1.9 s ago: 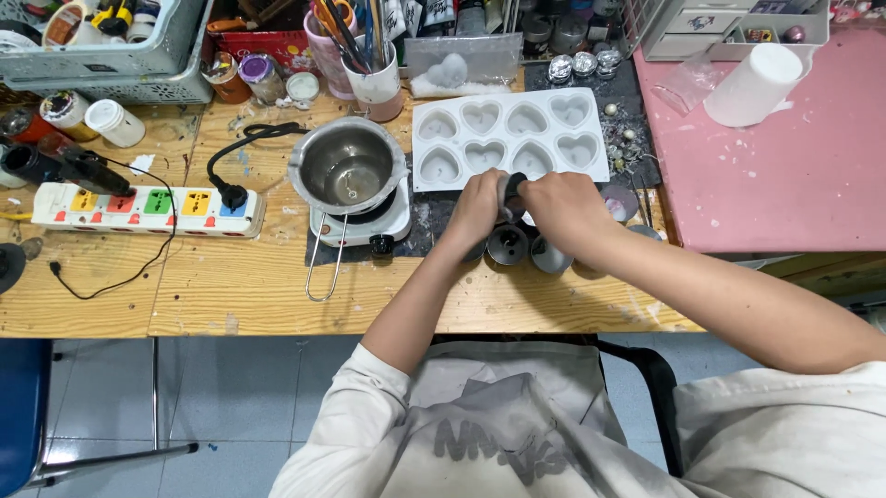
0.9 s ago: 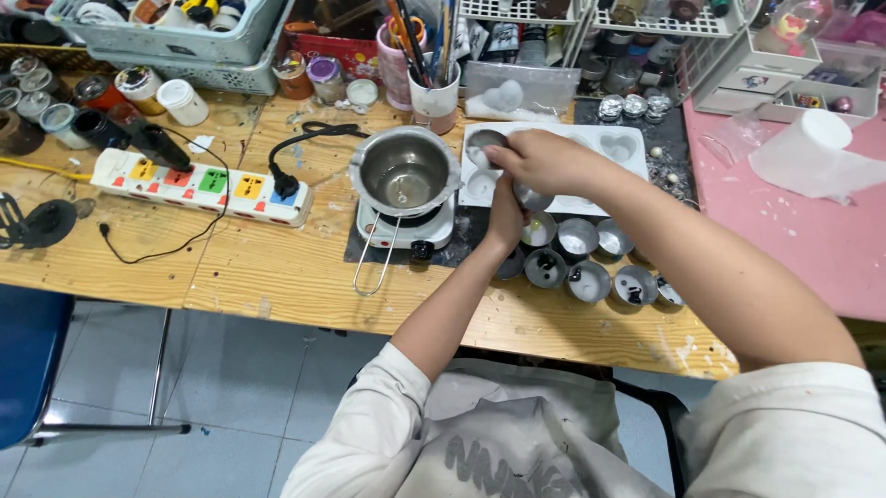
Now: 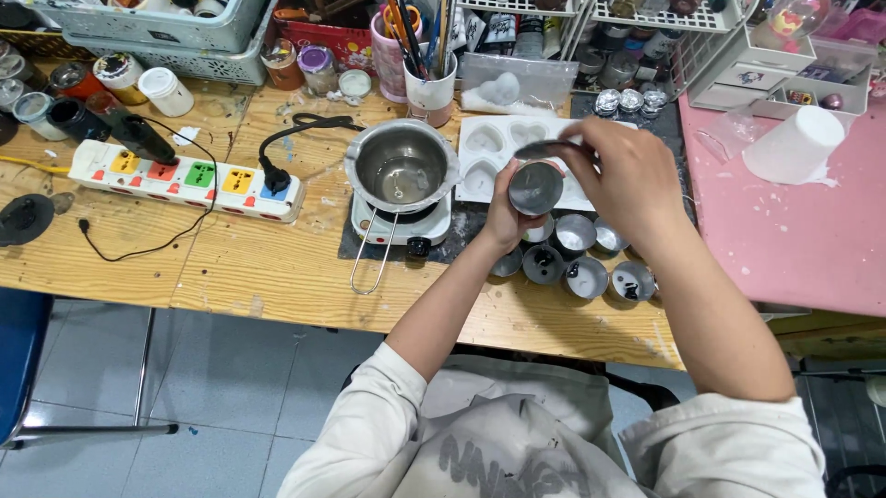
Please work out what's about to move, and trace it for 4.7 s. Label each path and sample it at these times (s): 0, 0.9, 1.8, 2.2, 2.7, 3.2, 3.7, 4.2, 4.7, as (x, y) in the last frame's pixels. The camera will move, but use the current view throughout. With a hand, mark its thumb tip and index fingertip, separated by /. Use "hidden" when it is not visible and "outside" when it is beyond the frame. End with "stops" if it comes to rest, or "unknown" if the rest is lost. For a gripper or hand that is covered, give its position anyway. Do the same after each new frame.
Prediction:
metal spoon: (574, 149) (568, 184) (600, 193) (562, 194) (555, 183) (559, 182) (556, 187) (553, 193) (550, 199)
left hand: (511, 159)/(554, 174) (511, 157)/(547, 175) (520, 160)/(559, 155) (508, 159)/(540, 158) (514, 166)/(545, 168) (524, 170)/(555, 173) (502, 181)/(530, 178) (509, 172)/(539, 183) (501, 179)/(531, 171)
right hand: (558, 152)/(567, 141) (572, 191)/(585, 194) (589, 202)/(597, 195) (560, 197)/(574, 198) (578, 197)/(580, 192) (583, 193)/(586, 191) (560, 194)/(561, 190) (569, 201)/(569, 198) (564, 201)/(577, 205)

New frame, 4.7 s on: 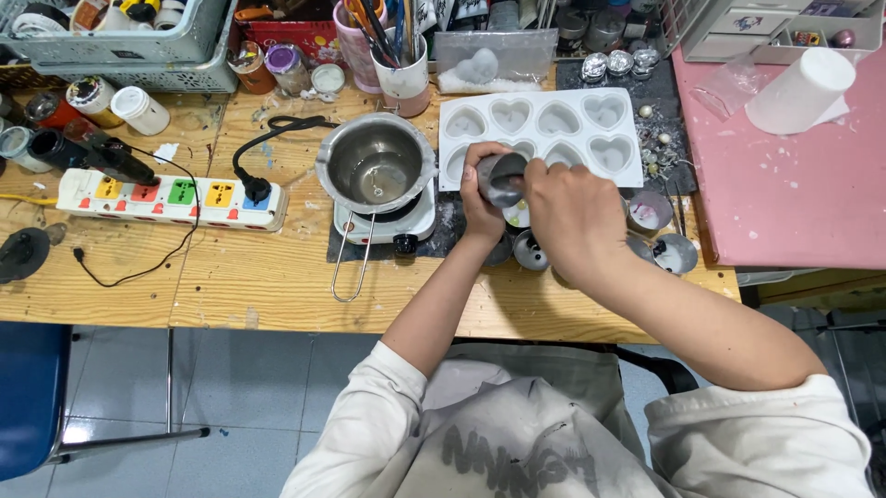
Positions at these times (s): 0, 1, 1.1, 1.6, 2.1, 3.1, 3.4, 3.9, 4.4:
small metal cup: (501, 178) (498, 177) (500, 178) (504, 180) (515, 179) (508, 174) (506, 173) (519, 175) (515, 185)
metal spoon: (521, 184) hidden hidden hidden (513, 187) (470, 128) (510, 114) (529, 178) hidden
left hand: (470, 168)/(501, 155) (470, 158)/(507, 157) (473, 154)/(511, 160) (477, 159)/(512, 159) (494, 147)/(521, 158) (507, 166)/(517, 166) (479, 147)/(515, 147) (492, 146)/(526, 154) (495, 153)/(523, 165)
right hand: (535, 184)/(548, 188) (531, 187)/(531, 187) (530, 187)/(532, 187) (534, 194)/(535, 194) (536, 200)/(537, 197) (402, 153)/(442, 133) (454, 111)/(488, 103) (553, 181)/(556, 176) (547, 186)/(551, 188)

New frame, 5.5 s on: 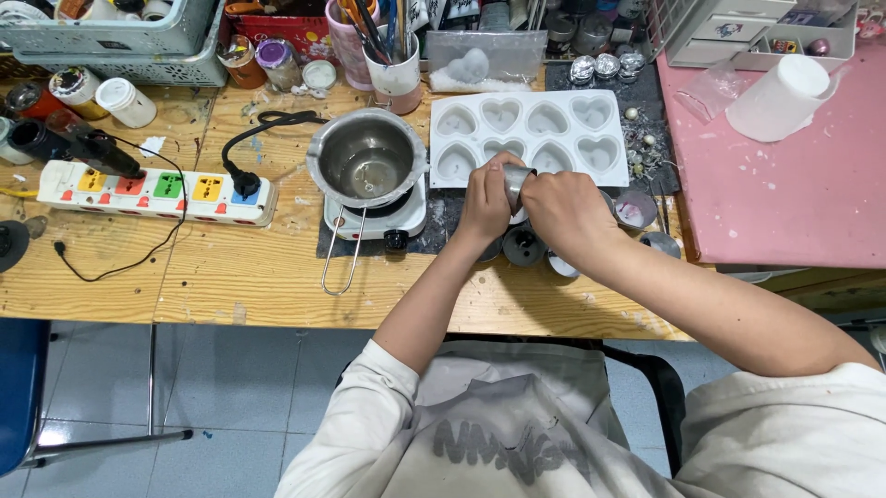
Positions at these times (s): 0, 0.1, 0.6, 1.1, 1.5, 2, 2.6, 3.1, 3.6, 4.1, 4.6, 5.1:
small metal cup: (515, 185) (515, 186) (511, 179) (502, 164) (504, 165) (506, 167) (510, 169) (512, 185) (513, 181) (507, 172) stops
metal spoon: hidden hidden (477, 250) (555, 189) (510, 148) (468, 133) (562, 163) (521, 180) (528, 166) (521, 156) stops
left hand: (497, 161)/(523, 174) (493, 157)/(523, 177) (490, 161)/(503, 153) (473, 138)/(505, 143) (494, 157)/(504, 173) (500, 157)/(509, 164) (481, 143)/(518, 149) (495, 156)/(521, 171) (494, 151)/(516, 164) (484, 151)/(507, 155) (485, 145)/(510, 156) (483, 142)/(518, 159)
right hand: (544, 201)/(547, 206) (541, 201)/(542, 202) (479, 268)/(501, 269) (526, 200)/(549, 205) (454, 155)/(485, 162) (405, 150)/(448, 137) (538, 167)/(566, 162) (550, 177)/(550, 169) (553, 170)/(549, 166) (545, 166)/(546, 163) (521, 160)/(540, 163) (545, 162)/(551, 166)

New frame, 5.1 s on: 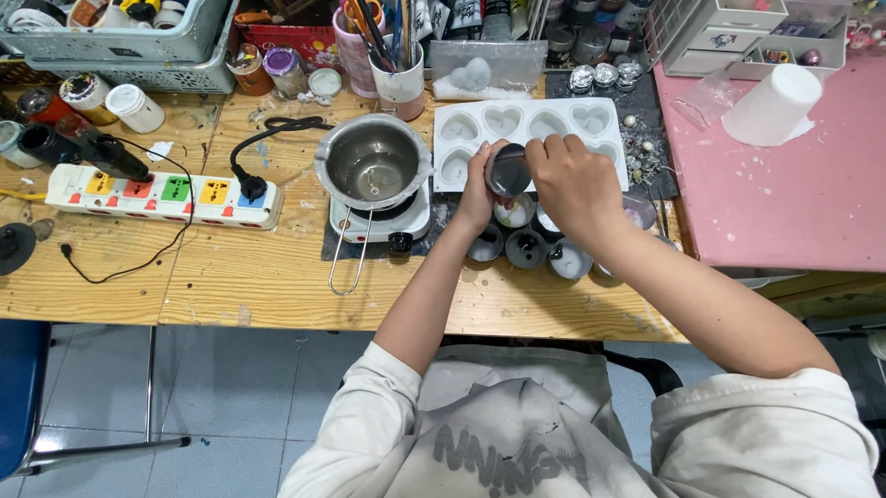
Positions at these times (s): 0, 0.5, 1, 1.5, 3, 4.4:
small metal cup: (508, 170) (504, 172) (510, 171) (511, 168) (509, 179) (525, 197)
metal spoon: (526, 158) (523, 175) (536, 173) (541, 187) (521, 176) hidden
left hand: (483, 143)/(517, 161) (478, 142)/(515, 156) (482, 144)/(516, 157) (486, 144)/(518, 158) (485, 151)/(520, 161) (515, 178)/(533, 177)
right hand: (544, 162)/(550, 166) (542, 183)/(544, 181) (525, 177)/(549, 182) (515, 200)/(517, 187) (551, 176)/(547, 164) (539, 205)/(545, 212)

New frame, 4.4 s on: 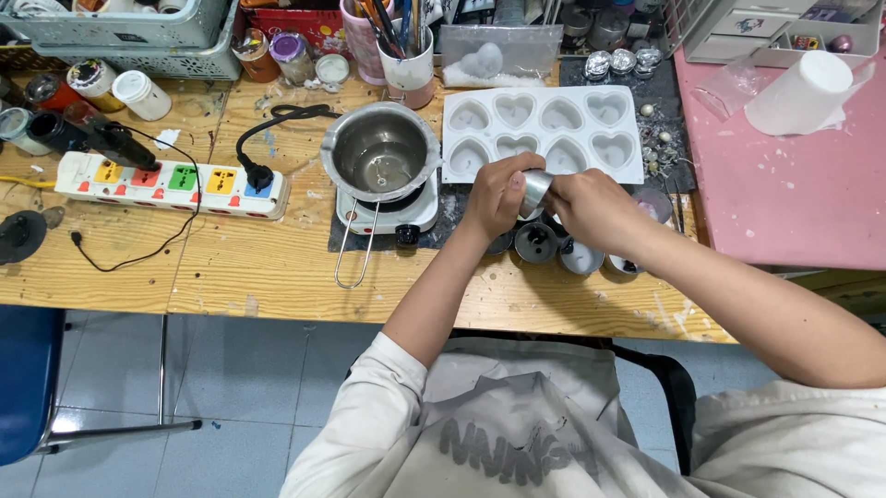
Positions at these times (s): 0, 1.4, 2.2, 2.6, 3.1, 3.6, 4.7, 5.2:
small metal cup: (533, 191) hidden (525, 174) (534, 184) (535, 187) (534, 186) (504, 168) (520, 170)
metal spoon: hidden (467, 122) (572, 181) hidden hidden hidden (455, 120) (586, 167)
left hand: (523, 172)/(541, 170) (502, 148)/(509, 168) (509, 142)/(544, 160) (517, 150)/(541, 172) (521, 160)/(540, 174) (520, 162)/(541, 169) (470, 140)/(508, 147) (497, 142)/(527, 160)
right hand: (547, 199)/(553, 206) (403, 143)/(452, 117) (566, 178)/(565, 166) (570, 194)/(565, 186) (551, 196)/(557, 203) (540, 194)/(550, 219) (417, 122)/(432, 112) (577, 171)/(567, 156)

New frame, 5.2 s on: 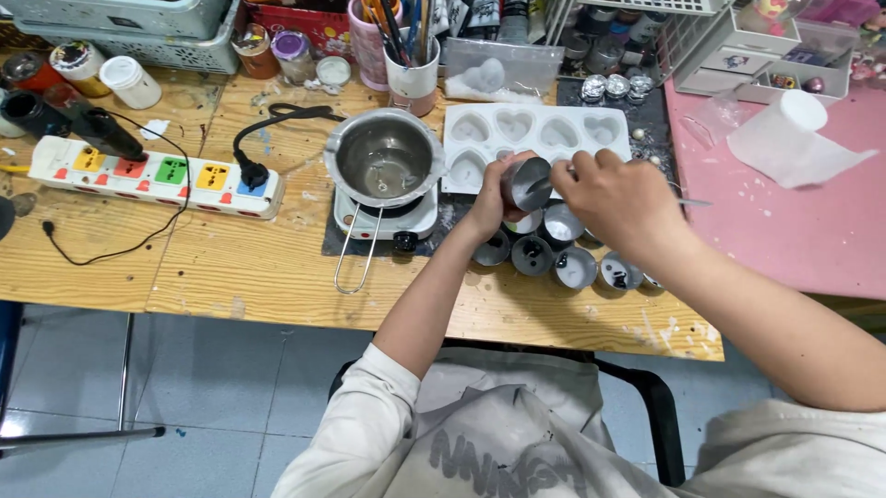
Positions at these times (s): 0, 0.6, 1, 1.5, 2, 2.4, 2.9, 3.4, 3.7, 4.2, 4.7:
small metal cup: (527, 185) (534, 201) (543, 204) (546, 200) (506, 182) (509, 180) (515, 177) (532, 191) (544, 200) (544, 196) (508, 177)
metal spoon: (595, 187) (551, 199) (547, 187) (541, 172) (535, 156) (455, 140) (550, 135) (592, 202) (558, 195) (534, 167) (508, 138)
left hand: (506, 156)/(534, 175) (525, 167)/(548, 185) (534, 177)/(546, 195) (537, 175)/(547, 184) (478, 160)/(505, 172) (505, 167)/(512, 188) (486, 143)/(528, 161) (523, 158)/(548, 179) (535, 167)/(554, 194) (536, 171)/(545, 185) (478, 158)/(502, 161)
right hand: (586, 190)/(578, 174) (569, 210)/(566, 198) (565, 215)/(566, 215) (549, 207)/(552, 224) (508, 152)/(524, 187) (409, 164)/(444, 136) (543, 144)/(561, 132) (570, 203)/(563, 188) (579, 214)/(569, 206) (549, 205)/(549, 223) (480, 142)/(494, 154)

